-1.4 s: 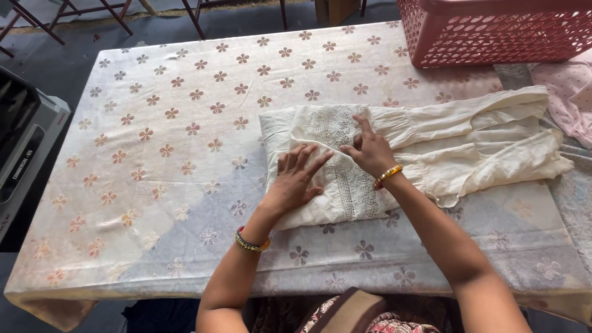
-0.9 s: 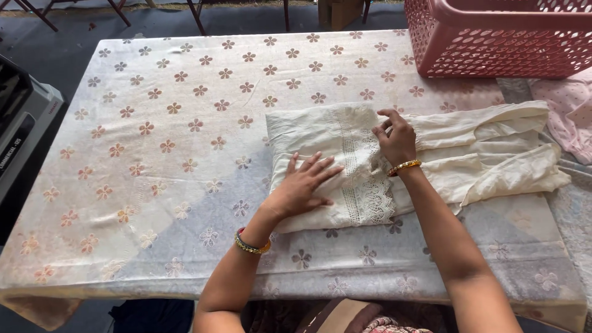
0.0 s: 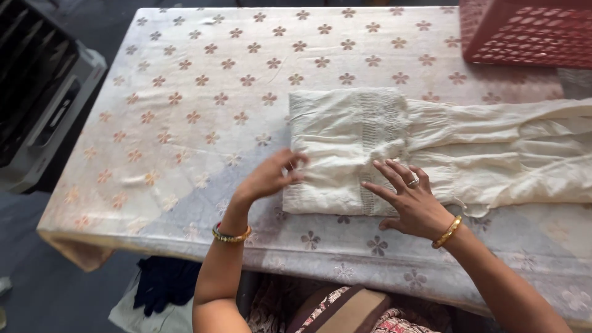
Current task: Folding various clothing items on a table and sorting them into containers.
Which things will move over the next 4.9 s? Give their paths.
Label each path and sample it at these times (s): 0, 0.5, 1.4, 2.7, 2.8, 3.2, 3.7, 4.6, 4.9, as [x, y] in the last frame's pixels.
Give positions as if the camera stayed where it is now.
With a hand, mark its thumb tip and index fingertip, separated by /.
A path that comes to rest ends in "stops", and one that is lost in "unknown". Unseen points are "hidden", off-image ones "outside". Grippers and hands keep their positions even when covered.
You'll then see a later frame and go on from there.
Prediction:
left hand: [302, 175]/[307, 159] [300, 116]/[285, 101] [360, 175]/[365, 148] [311, 222]/[308, 219] [316, 230]/[310, 226] [330, 217]/[329, 207] [326, 201]/[327, 195] [365, 127]/[363, 125] [393, 106]/[378, 103]
right hand: [380, 230]/[361, 183] [382, 194]/[380, 192] [392, 213]/[382, 174] [404, 221]/[394, 204] [404, 218]/[396, 206] [378, 240]/[379, 206] [366, 226]/[360, 189] [380, 217]/[381, 202] [374, 218]/[373, 197]

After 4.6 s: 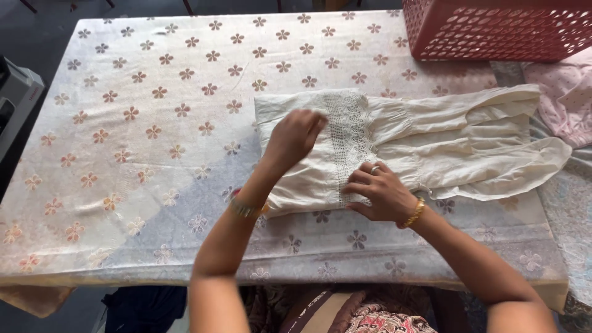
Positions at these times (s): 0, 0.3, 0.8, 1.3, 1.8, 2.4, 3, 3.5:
white lace-trimmed dress: [400, 146] [396, 147] [395, 150] [397, 149] [390, 148] [400, 149] [418, 142] [424, 145]
left hand: [324, 124]/[322, 122] [348, 103]/[335, 101] [344, 102]/[341, 98] [346, 104]/[346, 97] [344, 94]/[347, 90] [358, 103]/[356, 94] [403, 100]/[393, 92] [407, 145]/[415, 116]
right hand: [347, 210]/[347, 195] [342, 211]/[339, 191] [351, 197]/[340, 182] [355, 194]/[345, 186] [355, 186]/[344, 175] [365, 181]/[358, 177] [401, 172]/[393, 166] [418, 176]/[404, 167]

